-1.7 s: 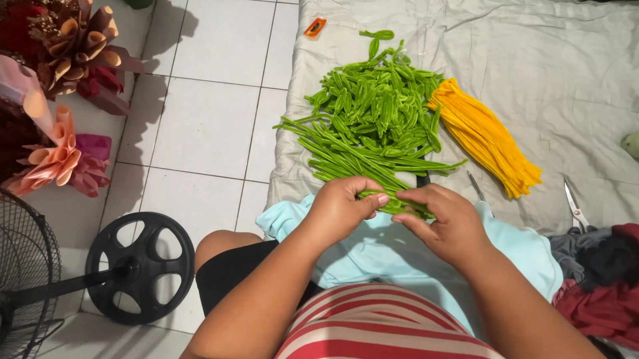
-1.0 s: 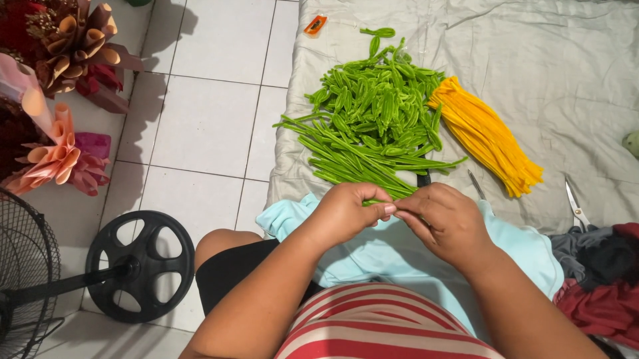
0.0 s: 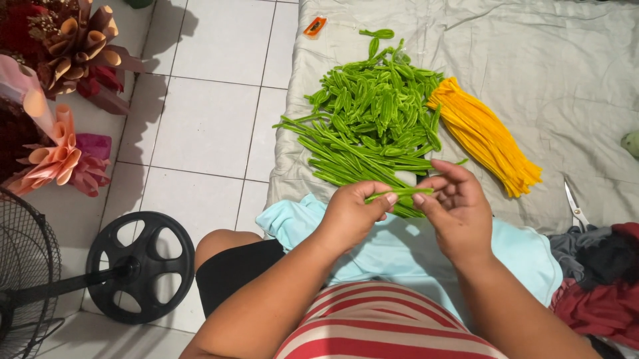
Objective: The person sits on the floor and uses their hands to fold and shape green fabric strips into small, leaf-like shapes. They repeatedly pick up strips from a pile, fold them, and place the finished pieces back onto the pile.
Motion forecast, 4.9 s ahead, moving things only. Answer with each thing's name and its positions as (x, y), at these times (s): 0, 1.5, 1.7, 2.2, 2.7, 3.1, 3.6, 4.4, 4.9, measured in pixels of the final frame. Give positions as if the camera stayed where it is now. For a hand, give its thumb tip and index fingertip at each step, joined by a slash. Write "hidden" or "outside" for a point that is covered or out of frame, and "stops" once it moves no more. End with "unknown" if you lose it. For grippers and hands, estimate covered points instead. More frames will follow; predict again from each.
green pipe cleaner: (399, 193) (408, 200) (407, 200) (412, 201) (404, 198) (405, 213) (403, 210) (406, 198) (407, 198)
left hand: (390, 197)/(394, 192) (402, 205)/(406, 202) (399, 200)/(405, 199) (403, 207)/(408, 201) (397, 201)/(400, 196) (398, 211)/(400, 207) (395, 208)/(398, 203) (399, 201)/(403, 196) (393, 197)/(392, 196)
right hand: (417, 197)/(437, 161) (418, 199)/(441, 151) (418, 206)/(431, 165) (415, 205)/(413, 204) (407, 200)/(408, 190) (412, 206)/(409, 215) (408, 210)/(406, 205) (408, 199)/(415, 190) (421, 207)/(424, 193)

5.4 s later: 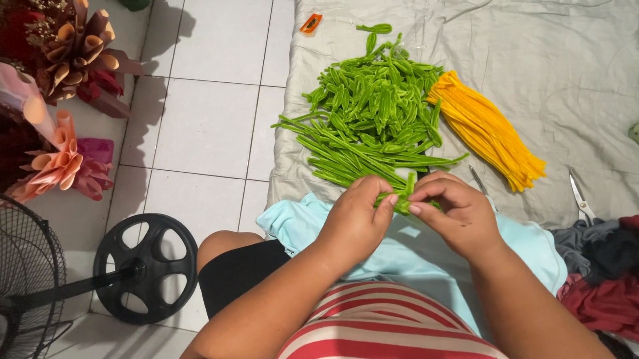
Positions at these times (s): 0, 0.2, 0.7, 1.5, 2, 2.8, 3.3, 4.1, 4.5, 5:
green pipe cleaner: (403, 199) (403, 199) (403, 202) (416, 203) (418, 210) (401, 206) (400, 204) (396, 205) (401, 205) (409, 210)
left hand: (393, 197)/(390, 193) (395, 198)/(392, 196) (394, 202)/(390, 202) (406, 207)/(413, 202) (408, 209)/(412, 207) (398, 206)/(398, 205) (388, 191)/(379, 204) (403, 213)/(404, 203) (399, 201)/(401, 198) (407, 214)/(411, 209)
right hand: (409, 208)/(413, 199) (403, 205)/(414, 202) (406, 201)/(417, 203) (428, 213)/(436, 196) (417, 228)/(417, 204) (404, 211)/(406, 189) (417, 198)/(412, 194) (408, 208)/(412, 204) (411, 204)/(408, 202) (418, 213)/(419, 211)

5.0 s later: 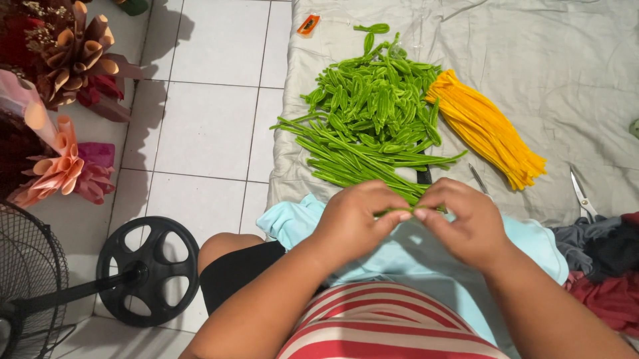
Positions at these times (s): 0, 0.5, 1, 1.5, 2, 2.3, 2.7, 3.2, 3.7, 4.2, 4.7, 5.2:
green pipe cleaner: (407, 209) (405, 207) (399, 207) (396, 205) (395, 196) (399, 198) (381, 191) hidden hidden hidden hidden hidden
green pipe cleaner: hidden hidden hidden hidden hidden hidden hidden hidden hidden (362, 172) (377, 200) (368, 176)
left hand: (406, 214)/(410, 209) (399, 210)/(403, 205) (400, 210)/(404, 205) (401, 213)/(395, 200) (371, 177)/(374, 189) (384, 193)/(382, 192) (360, 173)/(360, 175) (344, 183)/(349, 190) (351, 198)/(352, 198) (335, 191)/(337, 154) (367, 209)/(359, 197) (344, 198)/(340, 205)
right hand: (417, 212)/(418, 211) (416, 210)/(411, 206) (413, 214)/(410, 204) (420, 202)/(417, 201) (421, 195)/(419, 204) (419, 194)/(415, 202) (400, 194)/(401, 198) (392, 156)/(399, 148) (398, 180)/(395, 171) (383, 178)/(379, 169) (402, 201)/(400, 193) (421, 184)/(418, 175)

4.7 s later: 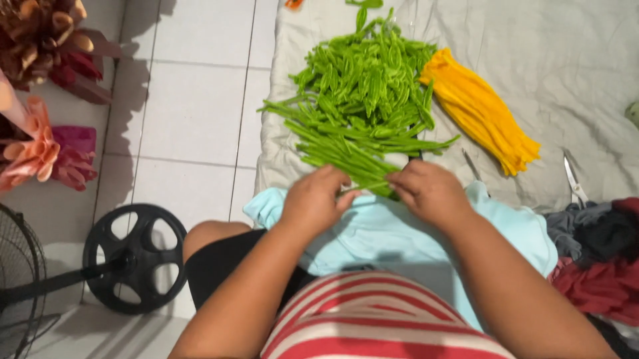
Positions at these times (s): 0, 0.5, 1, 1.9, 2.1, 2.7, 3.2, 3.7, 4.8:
green pipe cleaner: (365, 186) (357, 161) (354, 169) (334, 153) (336, 154) (341, 156) (345, 152) (339, 149) (349, 176)
left hand: (355, 195)/(347, 183) (332, 184)/(328, 191) (372, 187)/(370, 177) (365, 182)/(366, 177) (366, 186)/(365, 181) (373, 193)/(372, 190) (378, 191)/(375, 185) (368, 188)/(364, 182) (325, 151)/(337, 155)
right hand: (392, 187)/(390, 179) (412, 169)/(409, 160) (371, 200)/(370, 207) (372, 198)/(371, 178) (374, 199)/(372, 189) (375, 216)/(375, 202) (380, 212)/(381, 202) (375, 208)/(374, 198) (390, 204)/(391, 218)

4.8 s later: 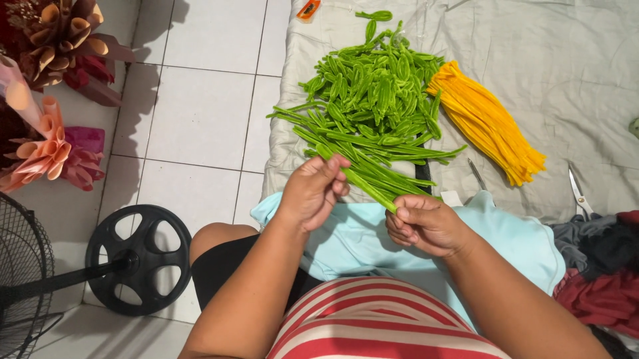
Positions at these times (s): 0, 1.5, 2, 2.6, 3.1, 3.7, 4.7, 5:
green pipe cleaner: (359, 182) (400, 188) (398, 190) (399, 195) (391, 192) (388, 197) (384, 202) (381, 192)
left hand: (336, 157)/(347, 162) (379, 197)/(382, 198) (378, 203)/(379, 201) (380, 203)/(380, 200) (380, 202)/(376, 202) (377, 198)/(378, 195) (387, 205)/(384, 201) (382, 185)/(381, 182)
right hand: (399, 211)/(399, 224) (394, 188)/(393, 182) (392, 192)/(392, 186) (393, 186)/(397, 194) (388, 206)/(390, 201) (394, 198)/(396, 192) (393, 200)/(390, 194) (391, 197)/(386, 202)

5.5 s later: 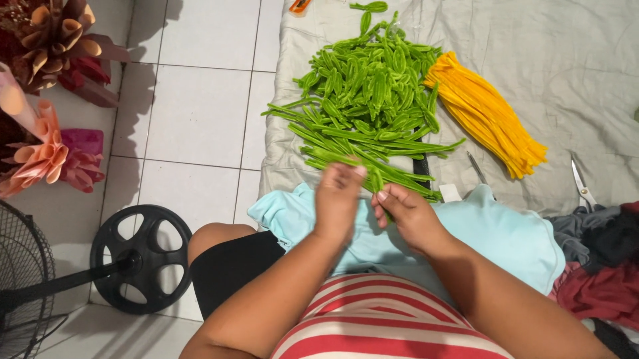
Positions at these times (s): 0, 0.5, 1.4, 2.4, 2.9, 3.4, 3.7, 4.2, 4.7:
green pipe cleaner: (373, 177) (380, 178) (377, 197) (376, 197) (383, 197) (382, 198) (384, 198) (390, 192) (389, 189)
left hand: (362, 169)/(356, 172) (364, 186)/(364, 183) (379, 191)/(372, 179) (375, 197)/(379, 195) (369, 197)/(369, 202) (370, 198)/(372, 205) (374, 199)/(376, 205) (382, 198)/(384, 201) (384, 194)/(385, 201)
right hand: (380, 192)/(373, 203) (390, 190)/(381, 203) (379, 198)/(376, 209) (385, 200)/(384, 207) (385, 210)/(386, 189) (388, 200)/(388, 193) (387, 200)/(385, 192) (394, 193)/(397, 189) (392, 189)/(391, 187)

